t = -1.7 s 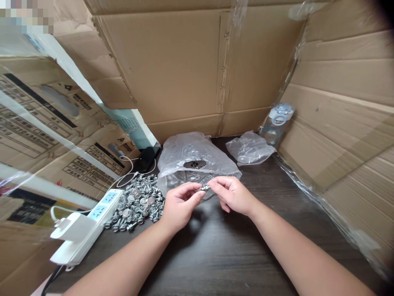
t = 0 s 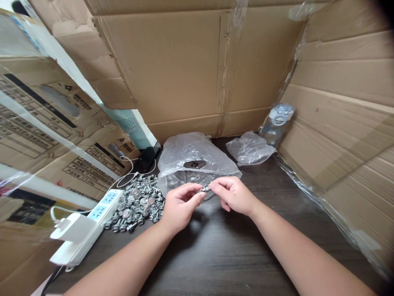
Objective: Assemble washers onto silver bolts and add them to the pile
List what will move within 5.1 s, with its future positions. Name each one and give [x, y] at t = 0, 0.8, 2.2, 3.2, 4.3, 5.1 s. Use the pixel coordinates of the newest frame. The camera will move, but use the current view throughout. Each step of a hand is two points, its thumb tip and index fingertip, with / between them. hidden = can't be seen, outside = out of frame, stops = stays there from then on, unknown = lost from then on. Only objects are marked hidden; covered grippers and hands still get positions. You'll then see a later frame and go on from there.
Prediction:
right hand: [209, 184]/[213, 197] [208, 188]/[207, 194] [208, 190]/[206, 187] [206, 192]/[205, 192] [208, 189]/[206, 191] [207, 188]/[209, 198]

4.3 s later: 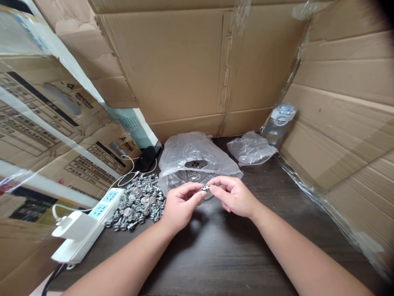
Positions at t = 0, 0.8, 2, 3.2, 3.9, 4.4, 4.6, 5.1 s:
right hand: [209, 188]/[208, 191] [208, 188]/[210, 197] [208, 194]/[206, 190] [209, 193]/[209, 201] [208, 191]/[212, 202] [208, 194]/[207, 196] [208, 193]/[209, 199] [209, 194]/[207, 192]

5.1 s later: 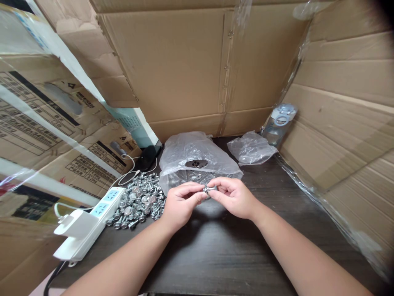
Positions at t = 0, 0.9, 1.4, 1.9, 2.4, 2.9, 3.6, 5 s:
right hand: [209, 193]/[207, 191] [209, 194]/[207, 192] [210, 191]/[206, 189] [210, 193]/[211, 202] [209, 193]/[208, 192] [209, 193]/[208, 193] [210, 195]/[209, 196] [211, 194]/[208, 190]

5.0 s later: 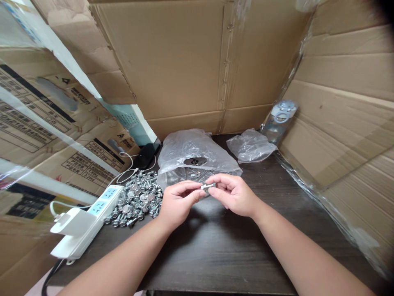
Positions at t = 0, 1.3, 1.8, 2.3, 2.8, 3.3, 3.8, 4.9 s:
silver bolt with washers: [206, 187] [206, 190] [207, 188] [207, 191] [206, 189] [206, 189] [204, 199] hidden
left hand: [205, 193]/[204, 188] [206, 195]/[208, 192] [206, 193]/[205, 190] [208, 196]/[210, 193] [206, 194]/[206, 192] [207, 194]/[205, 192] [209, 204]/[203, 198] [147, 228]/[125, 263]
right hand: [209, 191]/[206, 187] [207, 192]/[207, 198] [208, 193]/[207, 191] [207, 194]/[207, 196] [207, 193]/[206, 194] [209, 187]/[212, 196] [211, 185]/[212, 193] [213, 180]/[212, 191]

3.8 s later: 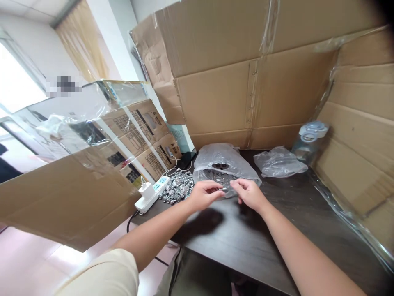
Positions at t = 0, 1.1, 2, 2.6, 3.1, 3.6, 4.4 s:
silver bolt: hidden hidden [250, 198] [246, 198] [219, 192] [213, 187] [211, 182]
large translucent plastic bag of hardware: [224, 168] [224, 168] [220, 166] [217, 164] stops
left hand: [226, 193]/[223, 190] [187, 195]/[175, 209] [198, 224]/[189, 236] [200, 212]/[187, 217] [223, 198]/[220, 205] [214, 188]/[212, 200] [213, 181]/[214, 190]

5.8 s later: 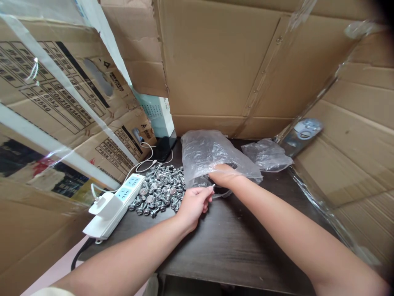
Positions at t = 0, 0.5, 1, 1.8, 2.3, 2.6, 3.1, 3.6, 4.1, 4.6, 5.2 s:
silver bolt: [213, 187] [211, 186] [212, 185] [212, 185] [219, 190] [217, 193] [214, 194] [221, 197] [229, 198] [230, 198] [223, 198]
flat silver washer: hidden hidden [214, 182] [213, 182] [218, 186] [216, 189] [213, 189] [222, 193] [228, 196] [231, 197] [227, 198]
left hand: [215, 186]/[214, 196] [213, 183]/[214, 194] [214, 184]/[215, 191] [214, 184]/[213, 196] [218, 192]/[225, 194] [216, 196]/[223, 195] [211, 197]/[220, 201] [219, 201]/[226, 206] [226, 201]/[231, 208] [228, 200]/[230, 209] [222, 204]/[227, 204]
right hand: [207, 174]/[208, 176] [216, 174]/[211, 172] [218, 181]/[213, 182] [221, 187]/[213, 187] [218, 170]/[215, 166] [211, 168]/[211, 166] [214, 169]/[212, 171] [232, 186]/[231, 188] [236, 201]/[228, 188] [237, 202]/[228, 195] [231, 198]/[225, 195]

